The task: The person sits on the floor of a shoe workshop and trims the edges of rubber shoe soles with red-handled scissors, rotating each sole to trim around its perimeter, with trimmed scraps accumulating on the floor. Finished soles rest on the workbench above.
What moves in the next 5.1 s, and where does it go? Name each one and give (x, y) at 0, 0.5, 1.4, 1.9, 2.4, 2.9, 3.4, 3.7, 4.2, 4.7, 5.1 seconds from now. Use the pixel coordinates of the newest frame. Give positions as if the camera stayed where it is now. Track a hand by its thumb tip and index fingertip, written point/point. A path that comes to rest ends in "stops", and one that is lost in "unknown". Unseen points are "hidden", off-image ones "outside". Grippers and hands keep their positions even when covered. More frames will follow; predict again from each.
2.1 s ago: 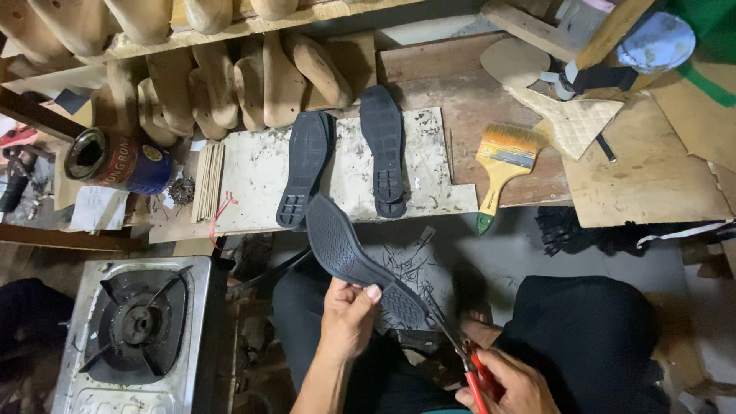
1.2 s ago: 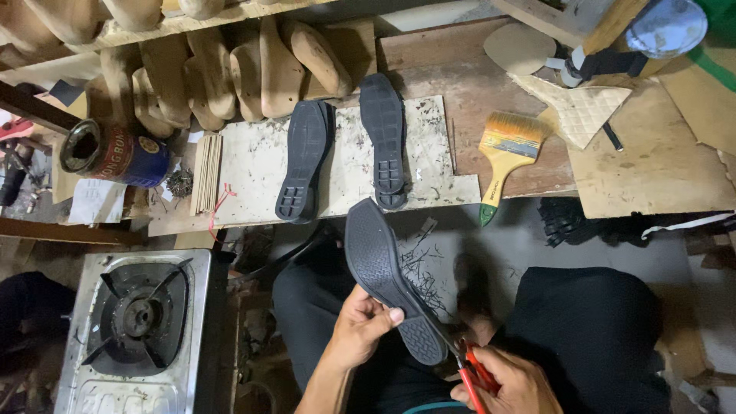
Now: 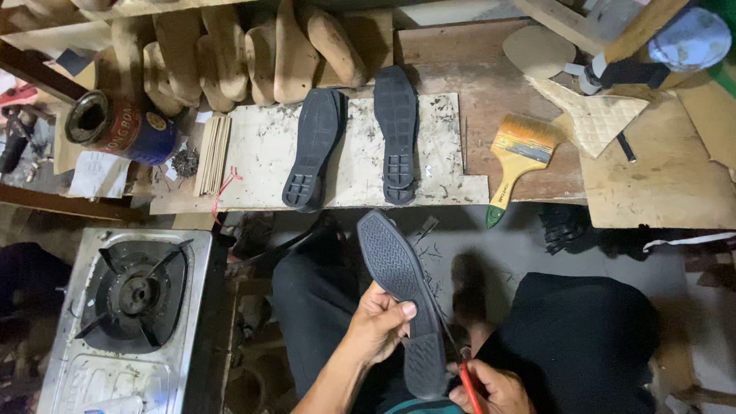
red-handled scissors: (463, 362) (481, 378) (446, 343) (447, 347) (450, 349) (446, 335) (460, 330) (450, 325) (457, 333) (470, 348) (474, 353)
black rubber shoe sole: (407, 297) (431, 304) (410, 315) (406, 322) (402, 323) (407, 327) (392, 297) (405, 317) (410, 318) (398, 316) (398, 319)
left hand: (412, 306)/(412, 277) (433, 316)/(434, 286) (410, 316)/(411, 290) (405, 325)/(407, 302) (401, 324)/(405, 302) (406, 335)/(411, 318) (381, 288)/(389, 278) (392, 300)/(401, 290) (397, 306)/(407, 296) (390, 310)/(398, 307) (391, 314)/(399, 311)
right hand: (446, 389)/(446, 360) (459, 387)/(450, 350) (436, 369)/(448, 343) (435, 378)/(452, 347) (442, 382)/(453, 357) (440, 370)/(454, 340) (444, 364)/(458, 329) (437, 363)/(454, 317) (444, 370)/(458, 326) (462, 392)/(472, 345) (475, 401)/(479, 353)

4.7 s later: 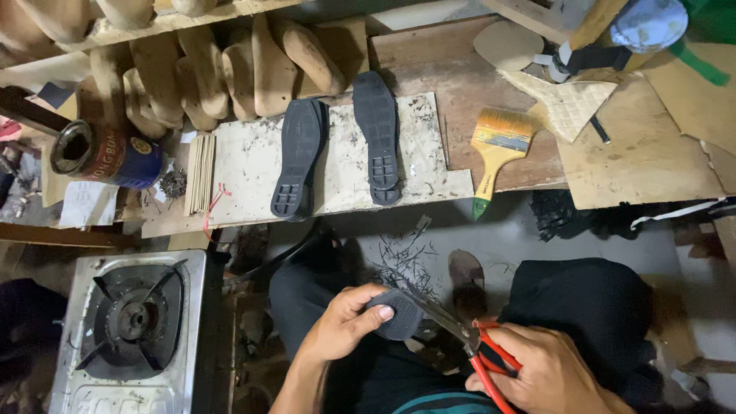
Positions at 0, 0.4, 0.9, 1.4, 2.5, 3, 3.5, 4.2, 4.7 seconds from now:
red-handled scissors: (471, 339) (476, 345) (479, 344) (482, 343) (495, 294) (475, 329) (468, 339) stops
black rubber shoe sole: (398, 315) (398, 318) (400, 321) (402, 325) (438, 302) (361, 266) (363, 274) (363, 276) (371, 281)
left hand: (390, 310)/(397, 306) (390, 314)/(398, 310) (392, 318)/(400, 312) (395, 322)/(404, 318) (413, 318)/(429, 290) (368, 284)/(354, 256) (370, 292)/(355, 262) (370, 295)/(357, 265) (378, 305)/(367, 274)
right hand: (468, 384)/(473, 336) (481, 392)/(481, 344) (484, 391)/(490, 344) (489, 392)/(494, 347) (468, 331)/(472, 309) (472, 372)/(482, 328) (463, 381)/(473, 340) (464, 384)/(474, 343) (464, 379)/(479, 352)

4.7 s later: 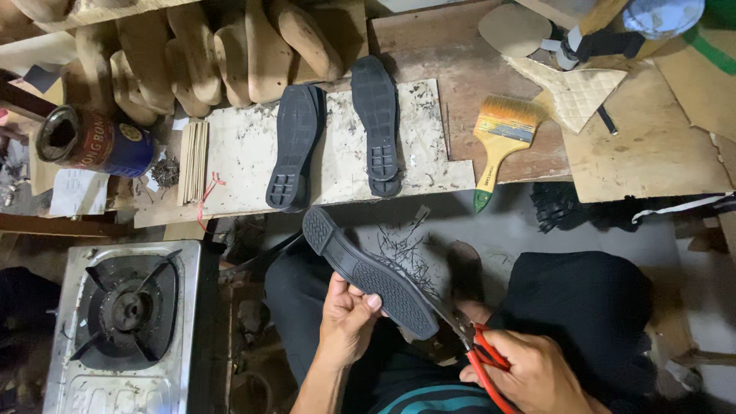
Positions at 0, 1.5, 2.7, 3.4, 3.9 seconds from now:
red-handled scissors: (468, 335) (456, 319) (497, 344) (454, 312) (459, 307)
black rubber shoe sole: (369, 274) (407, 308) (408, 312) (396, 306) (394, 330)
left hand: (376, 298)/(365, 267) (401, 308)/(408, 279) (400, 324)/(403, 257) (366, 266)/(409, 281) (381, 277)/(415, 302)
right hand: (461, 372)/(477, 345) (448, 360)/(459, 311) (509, 392)/(510, 367) (449, 339)/(467, 301) (458, 343)/(466, 316)

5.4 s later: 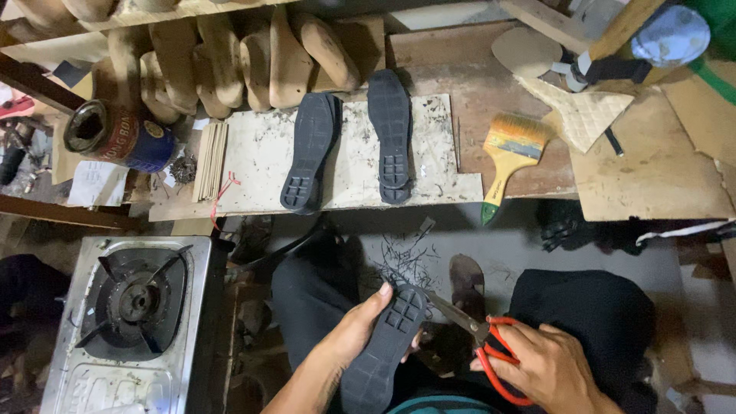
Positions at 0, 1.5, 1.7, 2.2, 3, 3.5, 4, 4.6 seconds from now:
red-handled scissors: (481, 332) (466, 342) (465, 342) (494, 305) (459, 324) (458, 332) (473, 327) (460, 326)
black rubber shoe sole: (384, 348) (308, 151) stops
black rubber shoe sole: (391, 129) (391, 129) (393, 131) (415, 248) (414, 292) (411, 303) (403, 296) (407, 309)
left hand: (386, 285)/(416, 314) (404, 173)/(376, 152) (420, 165)/(388, 150) (419, 247)/(426, 224) (404, 293)/(401, 271) (401, 303)/(401, 281) (389, 295)/(396, 277) (393, 306)/(402, 294)
right hand: (485, 366)/(492, 324) (456, 337)/(460, 312) (466, 347)/(470, 320) (470, 321)/(477, 301) (447, 354)/(465, 308) (449, 363)/(460, 322) (468, 355)/(467, 327) (454, 367)/(465, 308)

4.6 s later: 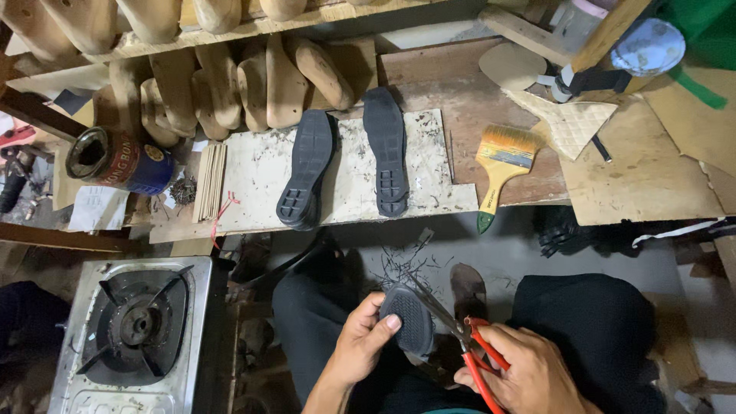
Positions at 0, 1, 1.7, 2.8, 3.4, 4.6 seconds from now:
red-handled scissors: (463, 336) (486, 356) (491, 359) (479, 314) (466, 341) (457, 352)
black rubber shoe sole: (409, 321) (406, 327) (414, 339) (431, 319) (368, 276) (364, 288)
left hand: (396, 318)/(404, 306) (393, 328)/(401, 319) (403, 337)/(414, 328) (415, 337)/(424, 305) (382, 300)/(365, 263) (380, 314)/(363, 277)
right hand: (460, 377)/(468, 317) (492, 405)/(494, 355) (499, 408)/(498, 351) (456, 348)/(463, 333) (456, 372)/(471, 323) (447, 386)/(458, 337)

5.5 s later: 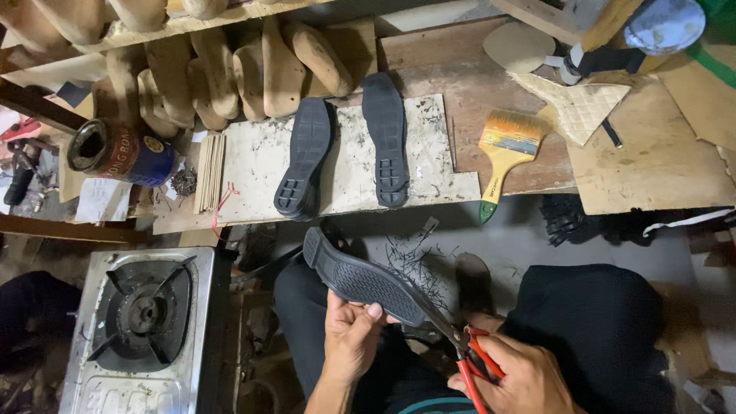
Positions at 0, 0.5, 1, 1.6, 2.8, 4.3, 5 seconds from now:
red-handled scissors: (461, 344) (461, 345) (464, 348) (465, 347) (466, 336) (448, 323) (479, 353)
black rubber shoe sole: (362, 278) (365, 284) (368, 285) (378, 290) (406, 305) (418, 320) (405, 323)
left hand: (376, 304)/(360, 270) (377, 309)/(363, 277) (379, 314)/(366, 278) (386, 319)/(377, 279) (409, 340)/(407, 294) (401, 309)/(408, 290) (396, 325)/(408, 310)
right hand: (451, 381)/(462, 326) (457, 381)/(462, 327) (456, 385)/(464, 343) (462, 380)/(463, 335) (459, 374)/(477, 355) (441, 366)/(454, 311) (484, 399)/(491, 353)

